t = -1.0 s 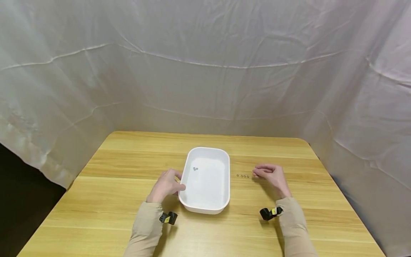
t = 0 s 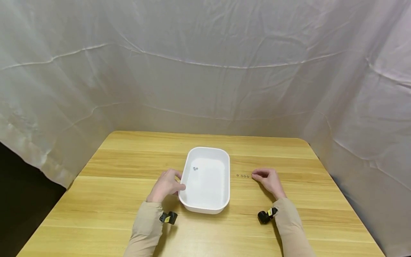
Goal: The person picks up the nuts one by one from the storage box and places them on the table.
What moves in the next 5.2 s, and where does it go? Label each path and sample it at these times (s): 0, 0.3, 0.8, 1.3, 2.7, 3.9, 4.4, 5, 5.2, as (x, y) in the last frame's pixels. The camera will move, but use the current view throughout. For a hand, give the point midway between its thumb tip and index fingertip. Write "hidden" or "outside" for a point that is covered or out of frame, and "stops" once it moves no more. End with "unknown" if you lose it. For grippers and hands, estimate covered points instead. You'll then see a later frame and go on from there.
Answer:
right hand: (253, 174) (253, 175) (252, 176) (252, 177) (252, 176) (255, 171) (256, 167) (245, 165) (239, 166)

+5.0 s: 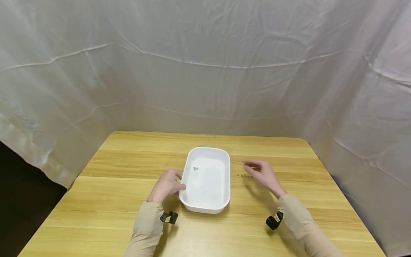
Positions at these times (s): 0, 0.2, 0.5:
right hand: (245, 165) (239, 166) (229, 166)

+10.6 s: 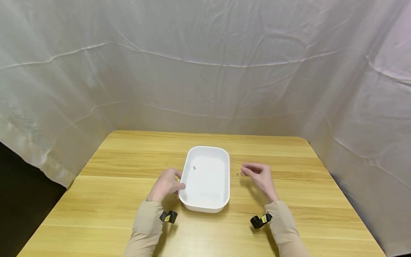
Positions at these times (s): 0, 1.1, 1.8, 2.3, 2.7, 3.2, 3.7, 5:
small metal nut: (241, 171) (255, 173) stops
right hand: (244, 167) (257, 170) (255, 174) (255, 175) (254, 175) (255, 175) (255, 175) (261, 167)

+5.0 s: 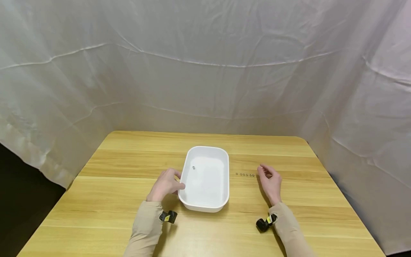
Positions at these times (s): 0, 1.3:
right hand: (260, 167) (228, 165)

